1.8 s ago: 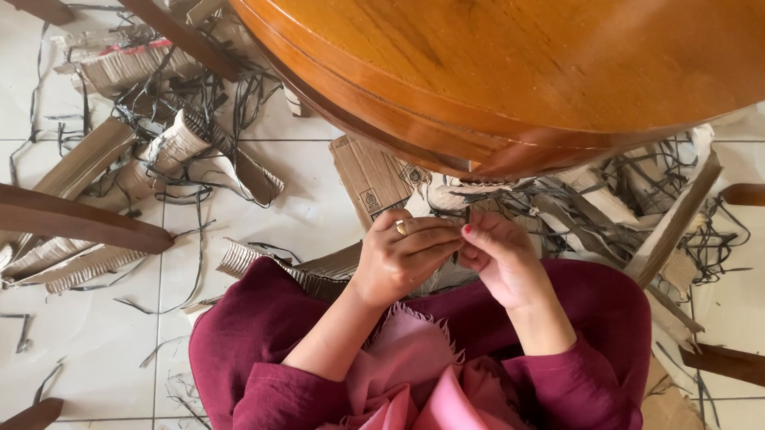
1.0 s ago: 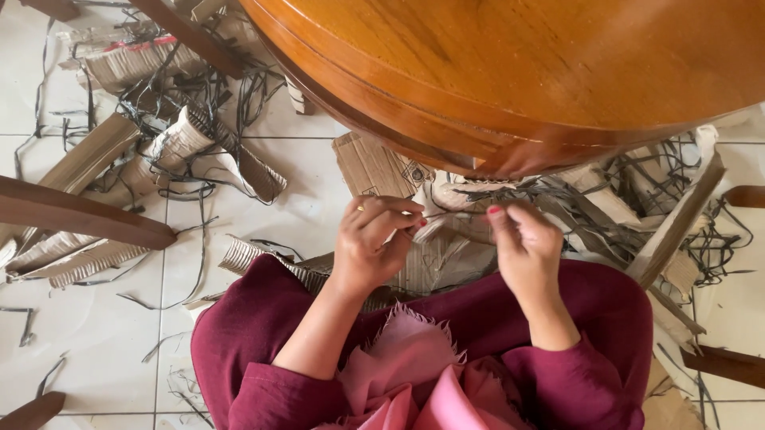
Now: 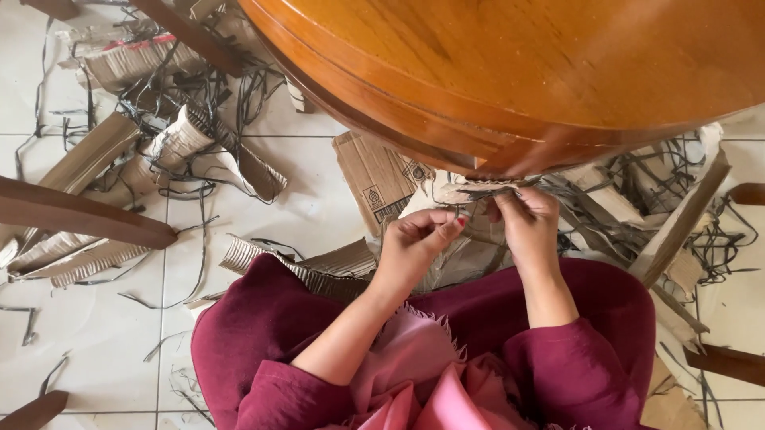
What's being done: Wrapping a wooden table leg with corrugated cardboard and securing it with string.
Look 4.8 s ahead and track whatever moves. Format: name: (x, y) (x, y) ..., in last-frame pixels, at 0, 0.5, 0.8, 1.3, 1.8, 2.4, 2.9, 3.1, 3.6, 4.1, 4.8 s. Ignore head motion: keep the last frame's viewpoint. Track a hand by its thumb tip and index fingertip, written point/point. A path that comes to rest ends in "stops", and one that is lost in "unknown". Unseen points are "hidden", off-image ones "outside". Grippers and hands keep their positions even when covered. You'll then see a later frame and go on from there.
black plastic string: (476, 201) (488, 207) (496, 220) (493, 225) (483, 207) (470, 207) (465, 209) (467, 207) (469, 206) (475, 201) (477, 187)
left hand: (465, 222)/(464, 219) (472, 225)/(480, 225) (487, 249)/(484, 224) (472, 220)/(476, 222) (471, 220)/(474, 222) (453, 217)/(454, 215) (445, 242)/(438, 246) (450, 219)/(444, 225) (455, 212)/(457, 212) (455, 214)/(447, 233) (464, 265)/(463, 269)
right hand: (496, 188)/(486, 211) (499, 198)/(492, 206) (502, 216)/(495, 221) (493, 237)/(500, 234) (486, 213)/(488, 212) (471, 210)/(472, 212) (465, 218)/(464, 215) (470, 216)/(466, 214) (466, 216)/(463, 215) (481, 211)/(496, 202) (524, 213)/(532, 198)

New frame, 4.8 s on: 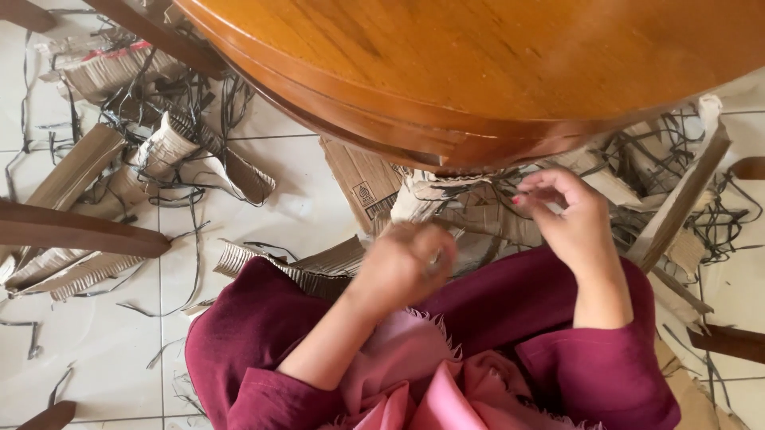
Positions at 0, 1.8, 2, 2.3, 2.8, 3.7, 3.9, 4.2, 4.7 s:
black plastic string: hidden hidden (537, 190) (515, 198) (434, 223) (483, 182) (468, 183) (444, 189) (438, 187)
right hand: (515, 202)/(523, 186) (528, 188)/(528, 170) (534, 187)/(534, 176) (509, 204)/(515, 175) (438, 238)/(433, 219) (487, 181)/(489, 185) (481, 177)/(488, 193) (472, 179)/(477, 194) (468, 187)/(470, 202)

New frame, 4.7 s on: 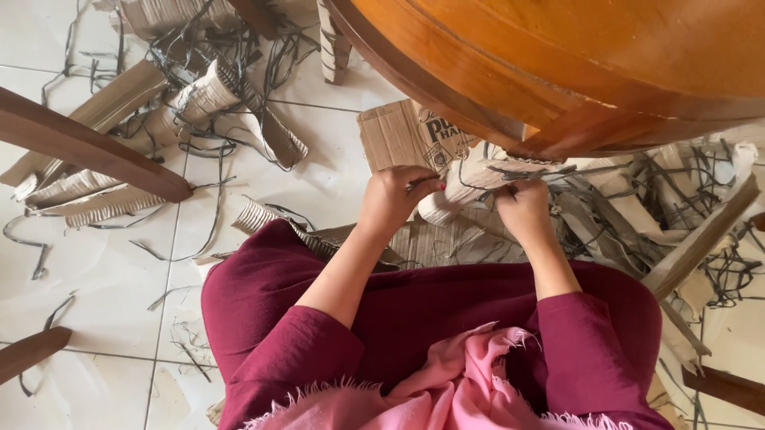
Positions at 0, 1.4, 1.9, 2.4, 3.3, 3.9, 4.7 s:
black plastic string: (472, 185) (443, 217) (472, 204) (454, 203) (460, 209) (462, 217) (465, 207)
left hand: (445, 184)/(440, 174) (462, 210)/(474, 206) (461, 204)/(468, 202) (439, 188)/(444, 188) (466, 225)/(467, 212) (436, 221)/(444, 219) (429, 217)/(439, 222)
right hand: (500, 191)/(499, 206) (479, 248)/(479, 246) (476, 211)/(470, 218) (475, 210)/(472, 215) (473, 218)/(473, 217) (473, 217)/(475, 217) (491, 191)/(496, 198)

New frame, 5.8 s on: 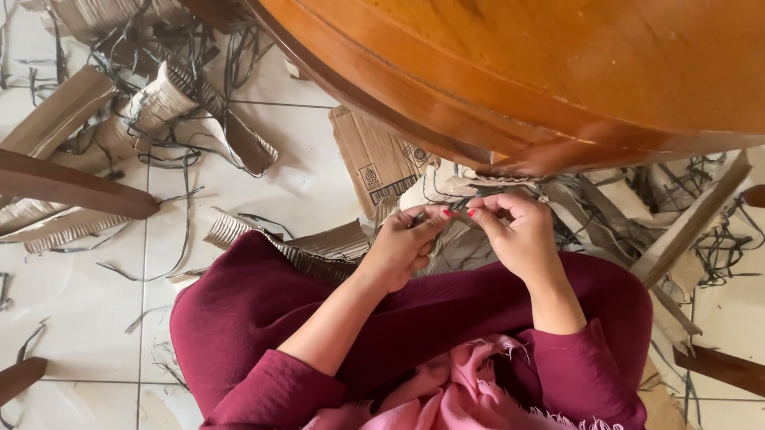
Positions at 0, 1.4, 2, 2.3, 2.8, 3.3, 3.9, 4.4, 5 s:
black plastic string: (459, 205) (470, 202) (465, 202) (463, 203) (458, 202) (462, 202) (456, 205) (447, 198) (444, 192)
left hand: (446, 215)/(449, 216) (459, 215)/(464, 213) (455, 214)/(460, 211) (455, 215)/(461, 209) (442, 241)/(444, 239) (457, 212)/(438, 200) (451, 217)/(438, 208) (417, 212)/(419, 203) (438, 282)/(443, 267)
right hand: (469, 211)/(474, 206) (466, 223)/(469, 222) (470, 210)/(467, 206) (463, 214)/(461, 206) (460, 208)/(458, 206) (465, 210)/(461, 212) (457, 212)/(461, 215) (485, 184)/(485, 190) (572, 219)/(562, 214)

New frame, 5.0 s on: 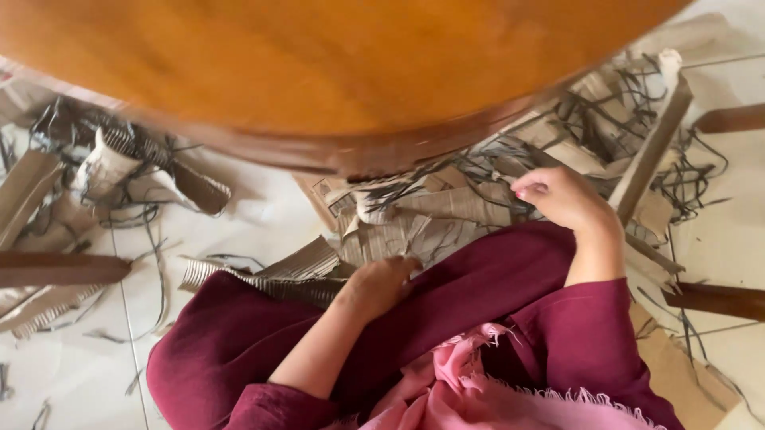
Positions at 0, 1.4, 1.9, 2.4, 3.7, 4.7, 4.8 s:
black plastic string: (500, 178) (433, 222) (411, 213) (393, 200) (383, 215) (385, 237) (384, 236)
left hand: (411, 282)/(414, 265) (400, 229)/(400, 237) (348, 227)/(344, 238) (343, 193)/(329, 162) (373, 240)/(369, 240) (384, 268)/(382, 277) (386, 268)/(384, 276)
right hand: (518, 194)/(510, 190) (453, 198)/(438, 200) (466, 203)/(469, 200) (438, 177)/(442, 186) (407, 220)/(399, 216) (398, 236)/(402, 238) (398, 237)/(400, 239)

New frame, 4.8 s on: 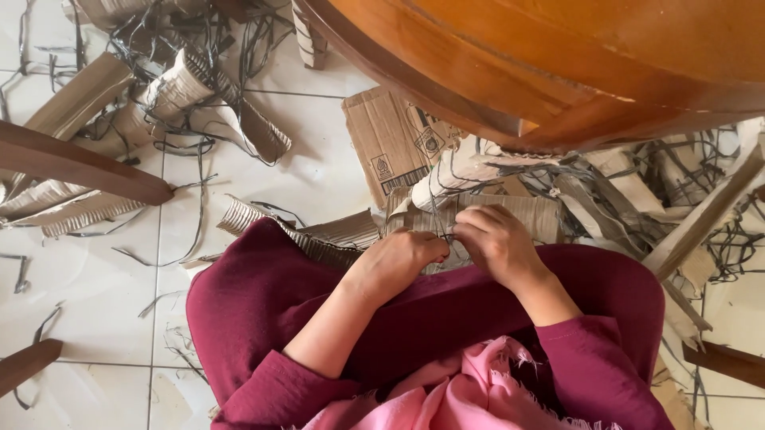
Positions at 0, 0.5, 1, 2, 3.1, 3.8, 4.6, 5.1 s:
black plastic string: (443, 225) (444, 221) (466, 227) (468, 235) (470, 224) (456, 207) (455, 212) (464, 220)
left hand: (440, 256)/(434, 263) (447, 262)/(444, 264) (439, 225)/(452, 209) (456, 234)/(457, 231) (459, 225)/(466, 220) (452, 228)/(459, 229) (454, 234)/(461, 239) (456, 234)/(464, 240)
right hand: (457, 229)/(457, 232) (448, 224)/(449, 222) (458, 232)/(448, 231) (464, 231)/(458, 227) (470, 231)/(477, 214) (456, 212)/(458, 203) (454, 213)/(456, 212) (466, 207)/(457, 222)

